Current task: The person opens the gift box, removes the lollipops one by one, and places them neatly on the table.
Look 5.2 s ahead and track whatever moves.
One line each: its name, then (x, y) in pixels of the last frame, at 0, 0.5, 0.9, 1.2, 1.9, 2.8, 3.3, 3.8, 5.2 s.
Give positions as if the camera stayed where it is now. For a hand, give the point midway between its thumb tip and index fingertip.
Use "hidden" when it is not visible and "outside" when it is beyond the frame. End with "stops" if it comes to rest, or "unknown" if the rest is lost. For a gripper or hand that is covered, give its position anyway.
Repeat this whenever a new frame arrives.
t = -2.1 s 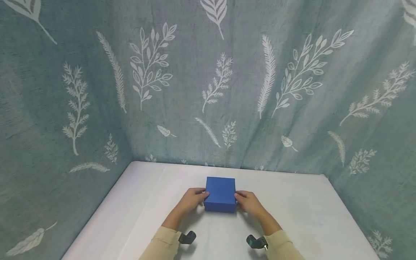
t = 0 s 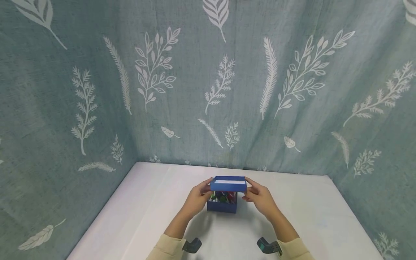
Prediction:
blue gift box lid: (229, 183) (238, 189) (248, 195) (257, 202) (283, 222) (302, 225) stops
left hand: (207, 184) (215, 188) (227, 195) (236, 203) (262, 223) (281, 229) (281, 230) (275, 225) (218, 188)
right hand: (239, 183) (249, 186) (258, 193) (268, 199) (295, 219) (316, 223) (314, 226) (306, 213) (230, 188)

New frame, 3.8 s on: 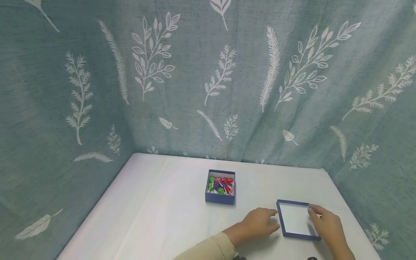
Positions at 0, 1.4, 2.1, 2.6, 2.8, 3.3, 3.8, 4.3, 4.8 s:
pink lollipop: (218, 180) hidden hidden hidden hidden hidden (219, 173) (210, 170) (202, 170)
left hand: (272, 217) (216, 180) (215, 183) (215, 183) (214, 184) (216, 181) (216, 175) (207, 170) (199, 171)
right hand: (302, 206) (228, 181) stops

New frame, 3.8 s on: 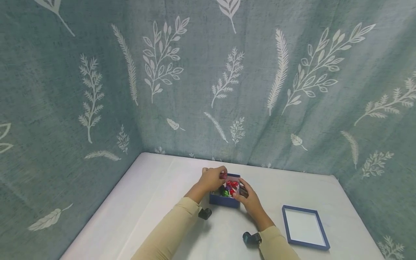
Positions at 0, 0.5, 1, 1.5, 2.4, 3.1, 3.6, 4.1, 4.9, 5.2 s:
pink lollipop: (224, 175) (215, 171) (207, 172) (204, 177) stops
left hand: (221, 177) (212, 172) (204, 173) (201, 178) (202, 177) (203, 170) (215, 175) (214, 181) (221, 180) (220, 180)

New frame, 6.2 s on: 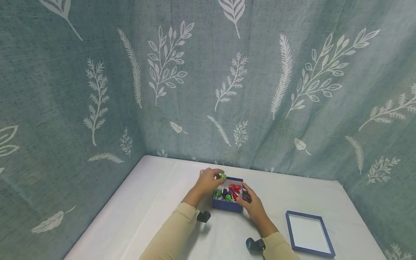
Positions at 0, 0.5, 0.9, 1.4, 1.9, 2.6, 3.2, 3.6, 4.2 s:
green lollipop: (222, 176) (214, 170) (206, 171) (198, 176) (196, 178) stops
left hand: (219, 174) (211, 168) (202, 169) (194, 174) (191, 176) (191, 177) (189, 175) (192, 172) (209, 175)

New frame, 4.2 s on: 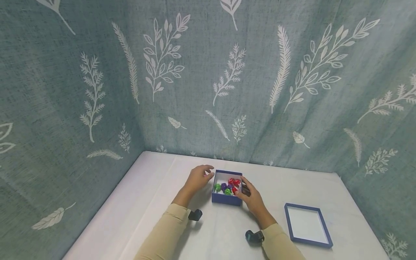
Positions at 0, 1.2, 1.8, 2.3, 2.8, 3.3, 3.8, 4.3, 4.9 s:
purple lollipop: (229, 186) hidden (231, 185) (231, 186) (230, 178) (222, 173) (212, 169) (201, 167) (191, 169)
left hand: (208, 170) (227, 183) (227, 188) (227, 188) (228, 179) (219, 173) (208, 170) (197, 167) (187, 168)

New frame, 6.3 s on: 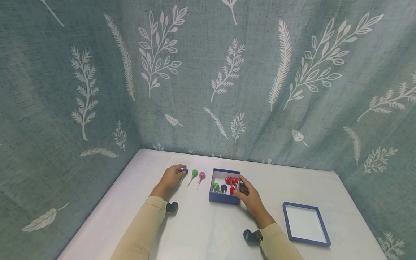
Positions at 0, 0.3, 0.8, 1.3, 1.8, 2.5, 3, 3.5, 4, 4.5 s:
green lollipop: (216, 186) (216, 186) (216, 186) (216, 186) (216, 186) (218, 187) (218, 187) (219, 183) (220, 178) (216, 168)
left hand: (181, 169) (179, 168) (187, 168) (206, 173) (211, 176) (214, 186) (214, 187) (214, 185) (215, 173) (211, 166)

